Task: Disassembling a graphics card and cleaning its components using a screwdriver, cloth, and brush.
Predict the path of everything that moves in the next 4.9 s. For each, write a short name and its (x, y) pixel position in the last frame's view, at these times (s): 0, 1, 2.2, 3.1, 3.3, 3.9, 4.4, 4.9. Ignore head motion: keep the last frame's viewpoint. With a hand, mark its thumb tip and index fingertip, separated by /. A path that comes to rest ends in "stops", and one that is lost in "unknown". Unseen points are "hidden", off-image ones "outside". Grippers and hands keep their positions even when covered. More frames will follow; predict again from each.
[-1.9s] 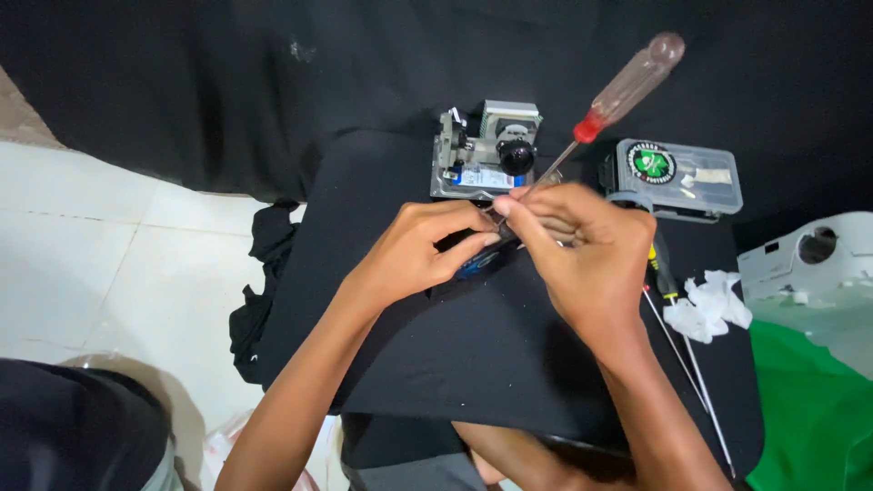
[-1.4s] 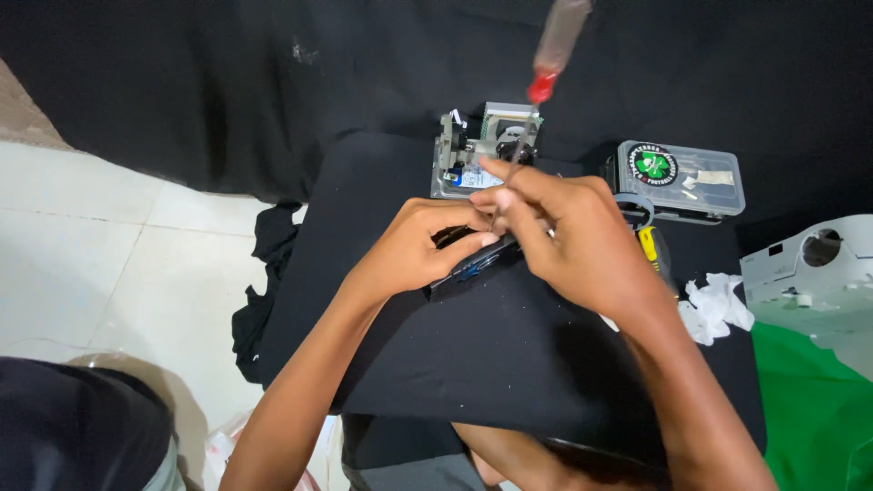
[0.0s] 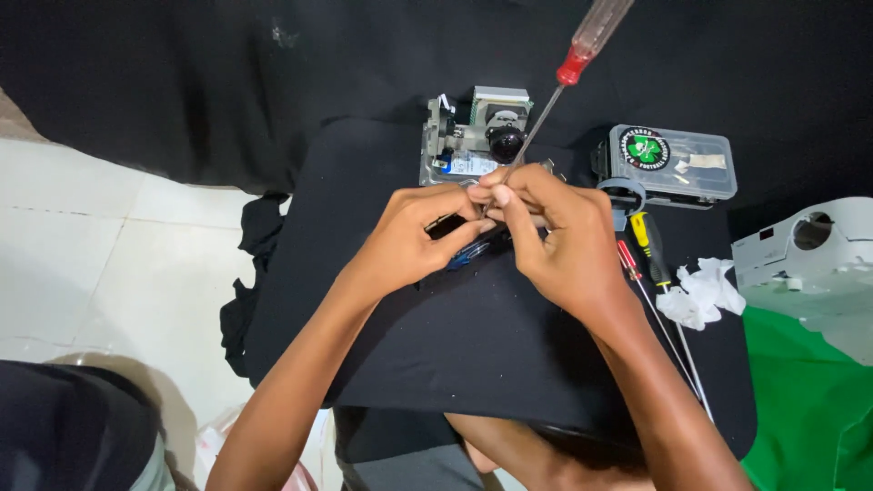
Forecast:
graphics card with blue fan: (475, 245) (476, 233) (486, 216) (493, 243) (499, 248) (491, 222) (474, 215) (465, 214)
long screwdriver with clear and red handle: (547, 112) (582, 94) (694, 121) (676, 165) (697, 167) (663, 132) (647, 108) (586, 111)
left hand: (489, 224)/(477, 233) (463, 232)/(488, 213) (463, 243)/(476, 197) (447, 210)/(451, 200) (459, 215)/(466, 212) (481, 276)/(490, 198) (462, 237)/(471, 192) (458, 238)/(468, 190)
right hand: (503, 193)/(490, 197) (507, 173)/(506, 147) (592, 179)/(581, 166) (606, 191)/(584, 171) (630, 184)/(601, 163) (623, 144)/(598, 135) (535, 144)/(540, 112) (494, 164)/(492, 164)

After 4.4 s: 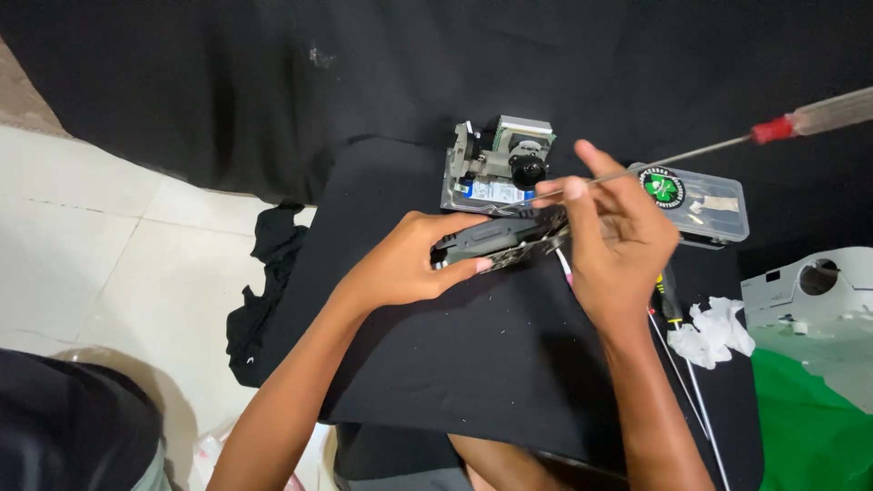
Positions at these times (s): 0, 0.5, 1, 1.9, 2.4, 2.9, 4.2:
long screwdriver with clear and red handle: (682, 155) (623, 154) (615, 153) (525, 169) (503, 167) (498, 121) (534, 198)
left hand: (487, 263)/(497, 219) (483, 264)/(494, 217) (483, 265)/(497, 217) (477, 225)/(482, 212) (467, 222)/(478, 207) (490, 252)/(475, 206) (484, 235)/(482, 235)
right hand: (571, 181)/(576, 150) (530, 197)/(527, 196) (527, 197)/(522, 199) (458, 146)/(534, 95) (497, 123)/(488, 98) (483, 25)/outside (558, 174)/(590, 140)

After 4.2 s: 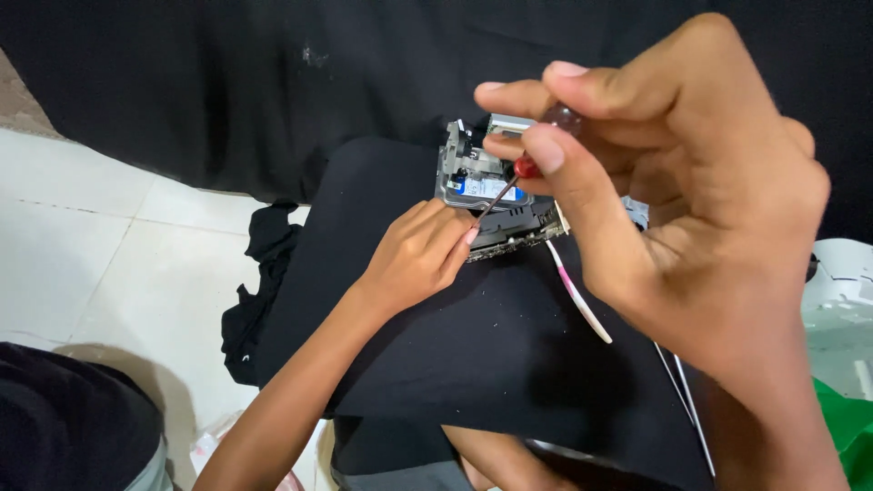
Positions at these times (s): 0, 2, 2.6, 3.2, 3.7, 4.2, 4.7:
graphics card with blue fan: (502, 229) (443, 263) (430, 274) (406, 284) (427, 292) (435, 288) (436, 287)
long screwdriver with clear and red handle: (510, 184) (547, 409) (540, 408) (545, 292) (552, 339) (545, 391) (548, 387)
left hand: (473, 228)/(471, 228) (447, 282)/(452, 293) (462, 313)/(453, 279) (434, 309)/(383, 231) (455, 315)/(407, 253) (426, 264)/(422, 237) (426, 265)/(422, 237)
right hand: (532, 161)/(560, 130) (577, 476)/(565, 455) (570, 455)/(553, 450) (540, 340)/(543, 332) (578, 391)/(562, 381) (590, 421)/(569, 405) (591, 418)/(569, 403)

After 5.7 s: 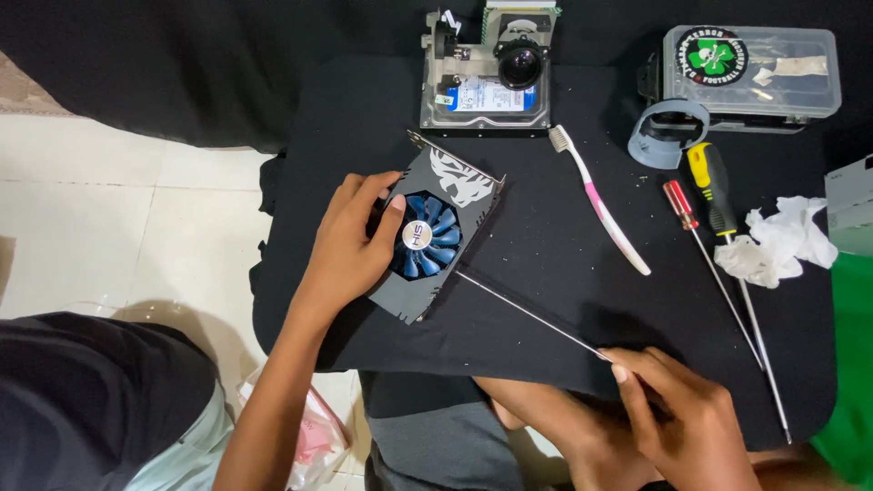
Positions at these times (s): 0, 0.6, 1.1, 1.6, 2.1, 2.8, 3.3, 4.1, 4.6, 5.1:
graphics card with blue fan: (427, 229) (426, 216) (425, 214) (417, 213) (419, 206) (416, 206) stops
long screwdriver with clear and red handle: (576, 340) (573, 356) (566, 347) (547, 347) (554, 360) (548, 351) (549, 352) (552, 344) (560, 350) (551, 345)
left hand: (398, 202)/(403, 177) (466, 292)/(476, 279) (466, 291)/(463, 285) (472, 286)/(461, 284) (466, 283)/(464, 290) (466, 280)/(460, 291) (465, 286)/(461, 291) (465, 280)/(469, 283) (462, 278)/(462, 286) (464, 280)/(469, 286)
right hand: (625, 375)/(603, 355) (615, 393)/(602, 403) (615, 384)/(594, 347) (591, 391)/(555, 363) (595, 389)/(580, 411) (559, 378)/(559, 367) (579, 394)/(568, 362) (597, 373)/(581, 371) (608, 376)/(586, 412) (582, 375)/(575, 349)

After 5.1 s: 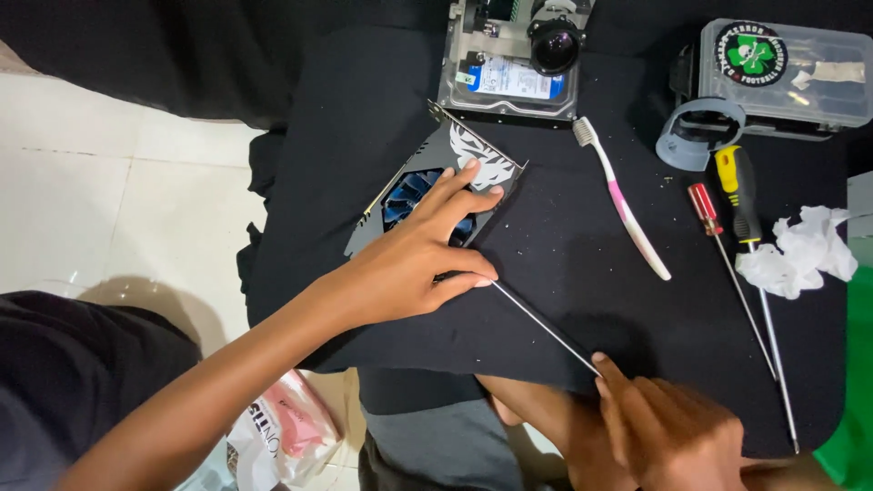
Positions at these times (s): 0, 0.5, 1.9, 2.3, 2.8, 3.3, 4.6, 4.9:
right hand: (602, 381)/(596, 354) (631, 394)/(610, 362) (615, 376)/(587, 348) (595, 367)/(583, 386) (598, 367)/(575, 335) (607, 372)/(568, 384) (657, 413)/(659, 450) (636, 430)/(633, 403)

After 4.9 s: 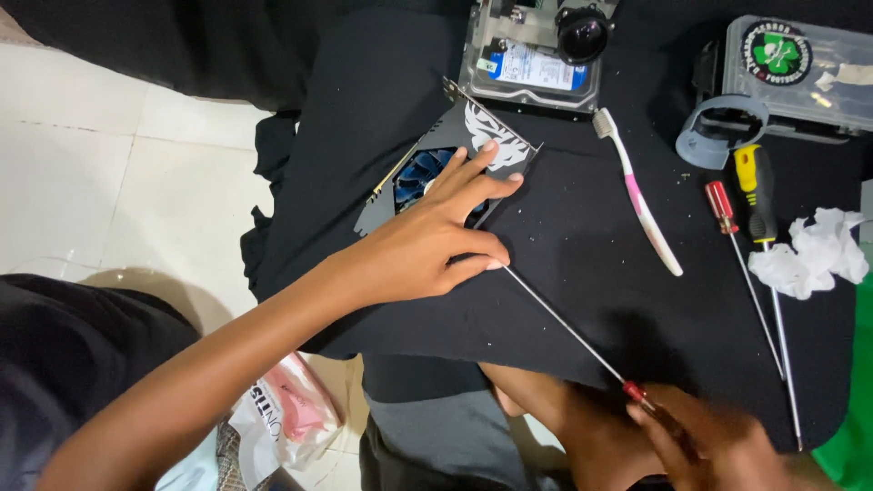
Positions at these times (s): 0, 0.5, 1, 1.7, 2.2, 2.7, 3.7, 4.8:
long screwdriver with clear and red handle: (576, 334) (576, 324) (581, 319) (582, 320) (583, 325) (622, 337) (627, 336) (592, 319)
left hand: (499, 259)/(503, 270) (497, 255)/(499, 265) (498, 254)/(501, 263) (501, 259)/(501, 263) (499, 258)/(495, 263) (502, 255)/(515, 242) (504, 269)/(499, 264) (491, 238)/(509, 207)
right hand: (641, 422)/(639, 395) (654, 401)/(646, 385) (647, 393)/(652, 356) (625, 385)/(652, 347) (640, 388)/(655, 368) (668, 407)/(684, 384) (684, 402)/(694, 389) (642, 370)/(630, 356)

